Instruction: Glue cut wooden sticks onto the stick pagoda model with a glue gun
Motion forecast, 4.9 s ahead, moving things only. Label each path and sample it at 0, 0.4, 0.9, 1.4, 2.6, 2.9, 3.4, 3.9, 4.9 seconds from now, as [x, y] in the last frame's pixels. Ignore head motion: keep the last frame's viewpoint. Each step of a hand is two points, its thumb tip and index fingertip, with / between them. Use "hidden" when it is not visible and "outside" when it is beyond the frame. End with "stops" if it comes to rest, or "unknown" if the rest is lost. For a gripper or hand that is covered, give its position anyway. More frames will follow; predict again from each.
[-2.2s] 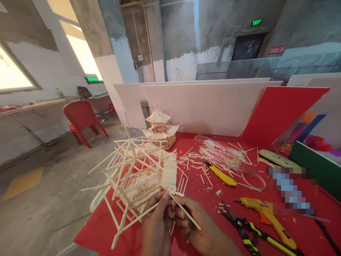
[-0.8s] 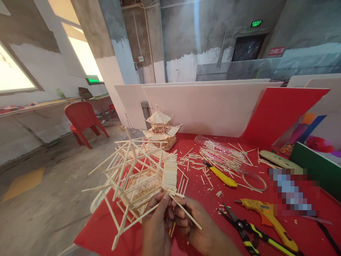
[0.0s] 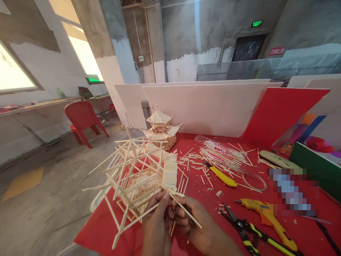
thin wooden stick: [185, 211] [186, 211] [186, 211] [185, 212] [210, 253] outside [203, 254] [195, 254] [195, 234]
scissors with red and yellow handles: hidden hidden hidden hidden outside outside [211, 242] [230, 244] [223, 246]
left hand: [171, 193]/[169, 198] [171, 194]/[169, 198] [172, 193]/[170, 198] [172, 195]/[169, 197] [198, 227]/[193, 225] [212, 230]/[201, 221] [201, 225]/[195, 220] [197, 226]/[192, 225] [198, 233]/[192, 235]
right hand: [175, 199]/[173, 205] [174, 197]/[173, 204] [174, 198]/[173, 204] [174, 199]/[171, 206] [200, 228]/[198, 243] [211, 229]/[205, 243] outside/[216, 235] outside/[225, 229] outside/[217, 226]

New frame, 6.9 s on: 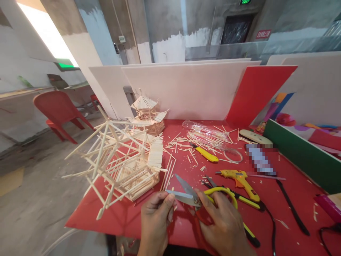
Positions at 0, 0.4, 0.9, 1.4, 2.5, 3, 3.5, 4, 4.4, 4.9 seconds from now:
left hand: [174, 194]/[171, 200] [175, 193]/[171, 198] [175, 191]/[172, 197] [175, 191]/[172, 196] [175, 188]/[175, 189] [176, 191]/[174, 188] [178, 192]/[175, 192] [177, 193]/[178, 197] [176, 191]/[177, 200] [176, 192]/[174, 198]
right hand: [200, 207]/[197, 191] [197, 208]/[195, 191] [198, 208]/[197, 191] [196, 208]/[195, 190] [198, 216]/[196, 193] [196, 221]/[193, 197] [196, 219]/[196, 192] [196, 221]/[193, 193] [196, 218]/[194, 191] [197, 209]/[198, 190]

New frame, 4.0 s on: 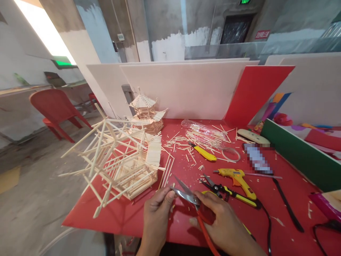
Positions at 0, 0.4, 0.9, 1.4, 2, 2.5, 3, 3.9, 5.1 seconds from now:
thin wooden stick: [173, 198] [173, 197] [172, 198] [170, 198] [169, 196] [169, 196] [169, 195] [168, 193] [168, 193]
scissors with red and yellow handles: [197, 203] [197, 201] [197, 201] [195, 201] [194, 199] [194, 200] [195, 199] [193, 197] [192, 197]
left hand: [175, 191]/[176, 196] [174, 190]/[174, 198] [174, 191]/[172, 197] [174, 188]/[171, 198] [171, 188]/[170, 195] [172, 188]/[170, 195] [173, 187]/[171, 195] [171, 185]/[170, 193] [170, 186]/[169, 191]
right hand: [193, 219]/[191, 192] [193, 216]/[192, 190] [195, 208]/[196, 189] [194, 207]/[194, 189] [193, 206]/[193, 189] [193, 208]/[192, 189] [193, 205]/[193, 188] stops

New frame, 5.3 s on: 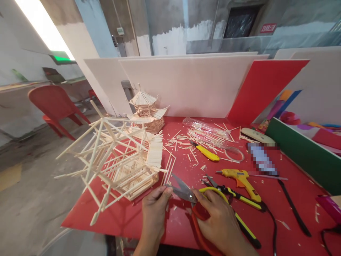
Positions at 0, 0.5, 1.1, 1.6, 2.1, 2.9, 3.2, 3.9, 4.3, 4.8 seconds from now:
thin wooden stick: [169, 195] [169, 195] [169, 194] [168, 195] [168, 195] [172, 198] [173, 199] [163, 201] [177, 218] [175, 198]
scissors with red and yellow handles: [194, 199] [192, 200] [192, 199] [191, 198] [191, 198] [196, 202] [199, 203] [196, 212] [186, 200] [186, 200]
left hand: [172, 187]/[171, 193] [172, 186]/[171, 192] [171, 186]/[171, 193] [170, 186]/[171, 193] [170, 186]/[170, 190] [177, 193]/[176, 192] [178, 193]/[177, 195] [164, 187]/[171, 197] [168, 191]/[166, 193] [164, 191]/[165, 200]
right hand: [194, 208]/[191, 191] [190, 210]/[188, 191] [191, 209]/[190, 191] [193, 207]/[190, 189] [194, 208]/[190, 189] [195, 209]/[196, 189] [196, 210]/[197, 190] [201, 217]/[196, 198] [190, 218]/[185, 203] [181, 209]/[184, 228]

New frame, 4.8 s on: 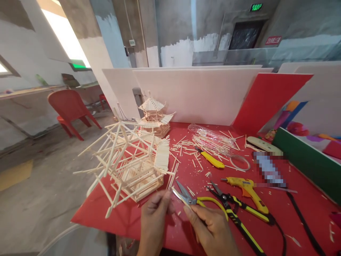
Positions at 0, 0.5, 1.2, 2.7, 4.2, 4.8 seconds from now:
thin wooden stick: [182, 199] [177, 198] [169, 182] [171, 182] [176, 185] [173, 184]
left hand: [171, 192]/[172, 201] [168, 187]/[169, 200] [161, 177]/[162, 184] [161, 173]/[160, 176] stops
right hand: [188, 210]/[190, 230] [182, 207]/[181, 224] [170, 188]/[177, 207] [171, 183]/[176, 205] [172, 186]/[171, 186] [176, 186]/[173, 189]

